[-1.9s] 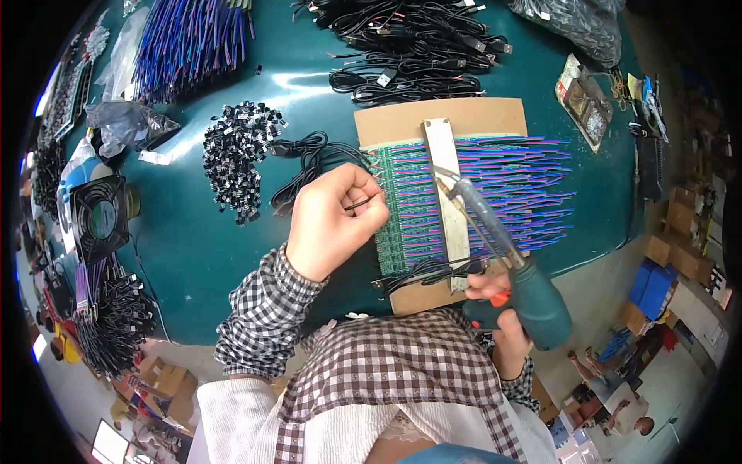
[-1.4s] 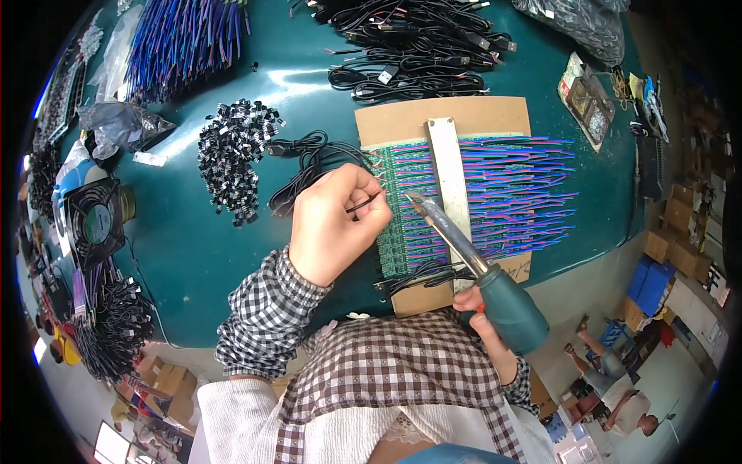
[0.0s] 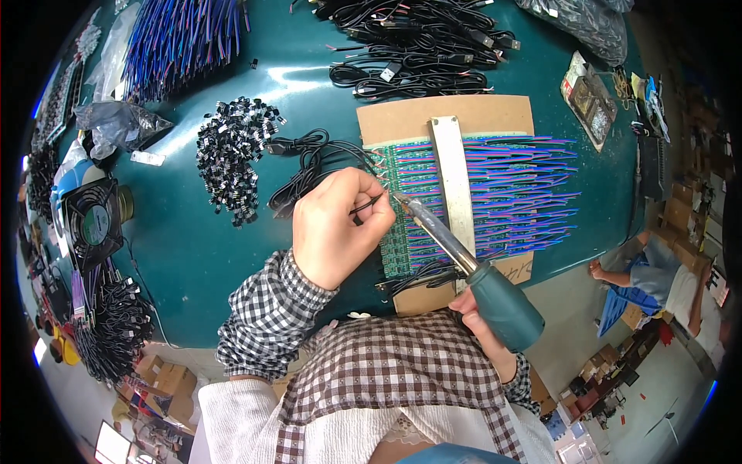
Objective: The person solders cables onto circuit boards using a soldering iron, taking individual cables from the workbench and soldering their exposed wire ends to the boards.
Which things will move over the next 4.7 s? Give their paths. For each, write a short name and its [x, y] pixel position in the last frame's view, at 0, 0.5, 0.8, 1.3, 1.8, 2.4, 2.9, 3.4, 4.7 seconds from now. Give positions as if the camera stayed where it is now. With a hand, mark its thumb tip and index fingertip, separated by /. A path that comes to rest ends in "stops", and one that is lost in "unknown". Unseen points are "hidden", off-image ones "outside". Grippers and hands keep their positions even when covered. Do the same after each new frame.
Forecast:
green soldering gun: [500, 298] [500, 298] [500, 298] [502, 300] [508, 297] [509, 298] [503, 303] [498, 301] [562, 281]
black USB cable: [362, 206] [362, 207] [362, 207] [362, 208] [352, 206] [359, 208] [361, 213] [360, 212] [311, 228]
black USB cable: [416, 278] [416, 278] [416, 278] [416, 278] [416, 278] [416, 278] [416, 278] [416, 278] [449, 260]
left hand: [380, 197]/[371, 195] [380, 197]/[371, 195] [380, 198]/[371, 195] [381, 198]/[373, 194] [372, 200]/[372, 193] [374, 205]/[374, 199] [375, 209]/[375, 201] [376, 209]/[372, 202] [449, 278]/[450, 262]
right hand: [448, 316]/[459, 296] [450, 316]/[460, 301] [448, 316]/[457, 303] [450, 316]/[460, 298] [458, 315]/[468, 287] [461, 313]/[467, 286] [451, 319]/[467, 288] [445, 320]/[461, 292] [543, 289]/[531, 264]

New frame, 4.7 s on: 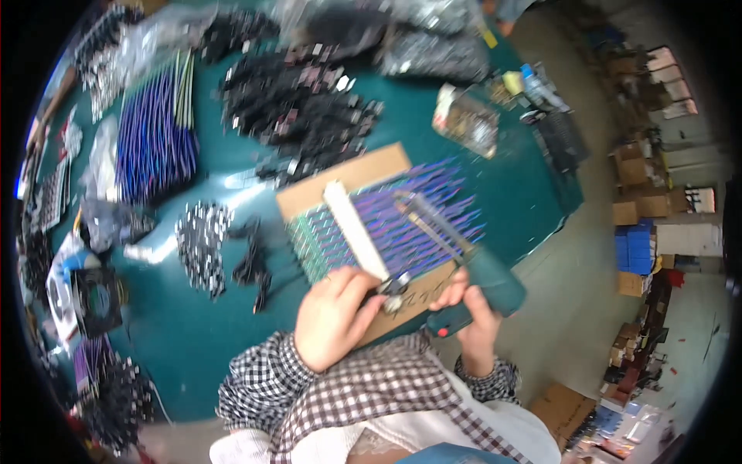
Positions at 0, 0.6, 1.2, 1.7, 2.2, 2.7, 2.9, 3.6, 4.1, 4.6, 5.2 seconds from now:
green soldering gun: [488, 274] [474, 253] [407, 235] [405, 249] [414, 238] [395, 241] [399, 239] [402, 257] [449, 274] [450, 309] [445, 319]
black USB cable: [378, 291] [328, 291] [338, 290] [346, 288] [346, 284] [345, 290] [347, 290] [333, 307] [306, 275] stops
left hand: [379, 304]/[374, 289] [349, 284]/[345, 277] [337, 299]/[333, 292] [345, 294]/[341, 288] [343, 292]/[341, 288] [340, 296]/[338, 291] [342, 294]/[344, 292] [338, 300]/[333, 295] [312, 270]/[306, 267] stops
right hand: [470, 287]/[455, 272] [447, 265]/[441, 247] [358, 278]/[364, 237] [355, 277]/[361, 252] [361, 281]/[365, 240] [353, 276]/[354, 241] [357, 276]/[356, 242] [353, 290]/[354, 259] [407, 299]/[410, 284] [413, 337]/[417, 307] [407, 347]/[410, 324]

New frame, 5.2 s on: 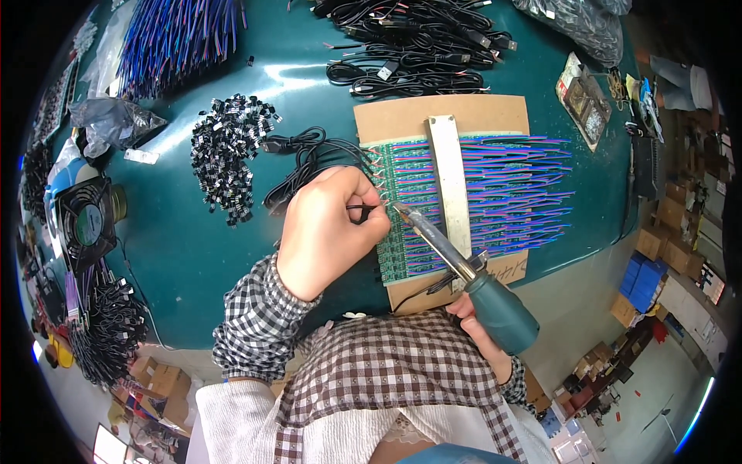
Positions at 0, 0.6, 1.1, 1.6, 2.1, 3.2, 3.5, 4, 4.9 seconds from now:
green soldering gun: [496, 305] [494, 306] [498, 306] [508, 305] [507, 304] [494, 311] [492, 311] [497, 312] [573, 301]
black USB cable: [444, 281] [444, 281] [444, 281] [444, 281] [444, 281] [444, 281] [444, 281] [444, 281] [408, 257]
left hand: [375, 215]/[366, 207] [374, 215]/[365, 206] [373, 214]/[365, 206] [367, 219]/[375, 210] [373, 215]/[377, 207] [371, 213]/[371, 206] [372, 213]/[372, 205] [374, 213]/[373, 205] [413, 268]/[382, 191]
right hand: [447, 320]/[458, 297] [445, 320]/[455, 296] [447, 321]/[461, 292] [460, 321]/[472, 284] [458, 319]/[470, 287] [444, 328]/[452, 308] [442, 327]/[452, 305] [446, 328]/[456, 305] [561, 306]/[543, 278]

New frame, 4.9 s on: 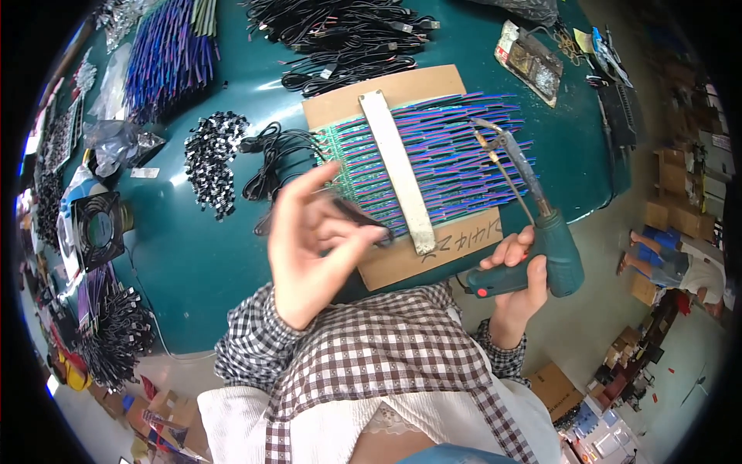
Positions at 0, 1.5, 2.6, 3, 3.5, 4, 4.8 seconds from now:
green soldering gun: [556, 249] [446, 232] [433, 223] [480, 234] [492, 255] [459, 240] [450, 214]
black USB cable: [359, 219] [364, 235] [340, 272] [318, 214] [321, 218] [347, 270] [344, 268]
left hand: [368, 232]/[329, 164] [364, 248]/[359, 237] [357, 261]/[355, 253] [335, 205]/[328, 199] [341, 207]/[334, 204] [372, 256]/[371, 247] [369, 264]/[370, 254]
right hand: [544, 257]/[519, 234] [383, 251]/[389, 232] [376, 246]/[382, 222] [416, 258]/[425, 245] [441, 276]/[443, 250] [392, 254]/[396, 226] [384, 249]/[391, 220]

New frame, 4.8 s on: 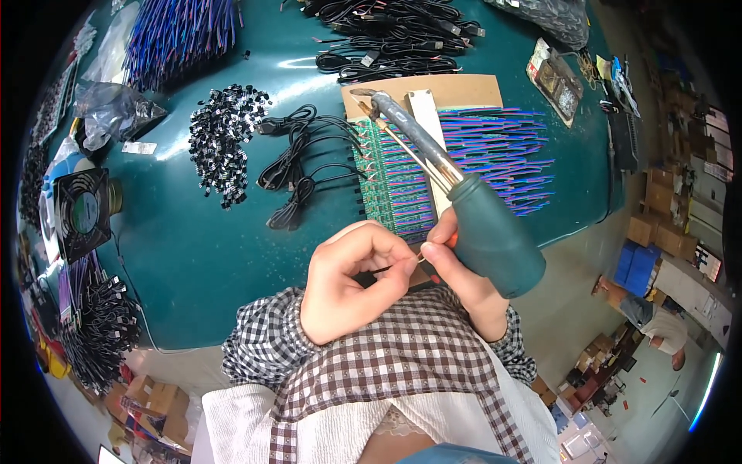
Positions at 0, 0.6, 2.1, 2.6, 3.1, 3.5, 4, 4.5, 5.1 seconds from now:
green soldering gun: [488, 226] [493, 226] [488, 285] [485, 284] [491, 288] [497, 283] [500, 282] [499, 282] [495, 287]
black USB cable: [376, 270] [346, 247] [356, 195] [355, 196] [356, 195] [348, 207] [359, 211] [372, 202] [374, 199]
left hand: [405, 268]/[407, 259] [372, 244]/[367, 239] [364, 196]/[361, 190] [365, 198]/[360, 190] [364, 196]/[359, 190] [366, 204]/[369, 195] stops
right hand: [419, 253]/[430, 226] [424, 249]/[435, 217] [438, 306]/[449, 285] [438, 305]/[448, 283] [440, 307]/[452, 279] [448, 302]/[459, 270] [450, 301]/[459, 269] [452, 300]/[460, 269] [444, 304]/[455, 273]

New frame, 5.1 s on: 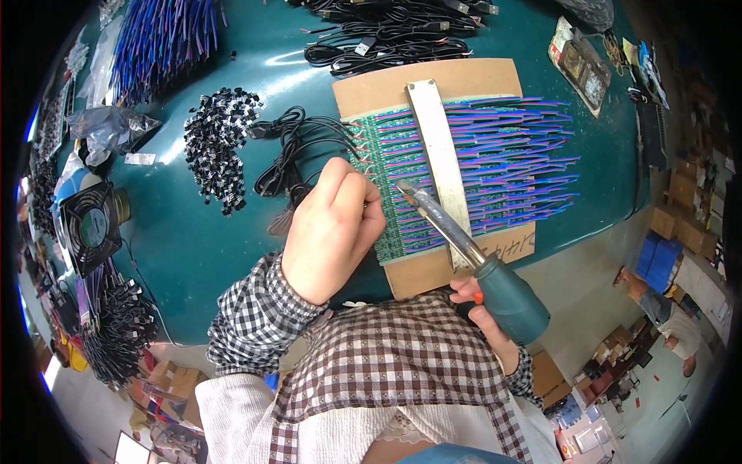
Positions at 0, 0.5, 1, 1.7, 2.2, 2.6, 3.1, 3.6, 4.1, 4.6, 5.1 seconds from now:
green soldering gun: [508, 293] [498, 295] [496, 295] [502, 294] [561, 222] [558, 222] [547, 218] [554, 212] [569, 210] [576, 222] [574, 224]
black USB cable: [378, 201] [369, 204] [369, 204] [369, 204] hidden hidden hidden hidden hidden [290, 226] [290, 226]
small bunch of black USB cables: hidden hidden hidden hidden hidden hidden hidden outside outside [413, 196] [400, 226]
right hand: [454, 309]/[467, 277] [447, 315]/[458, 291] [444, 314]/[453, 296] [450, 311]/[461, 287] [563, 230]/[535, 210] [569, 213]/[543, 193] [559, 209]/[532, 192] [560, 209]/[533, 195] [576, 208]/[555, 191] [582, 221]/[563, 200] [580, 223]/[559, 203]

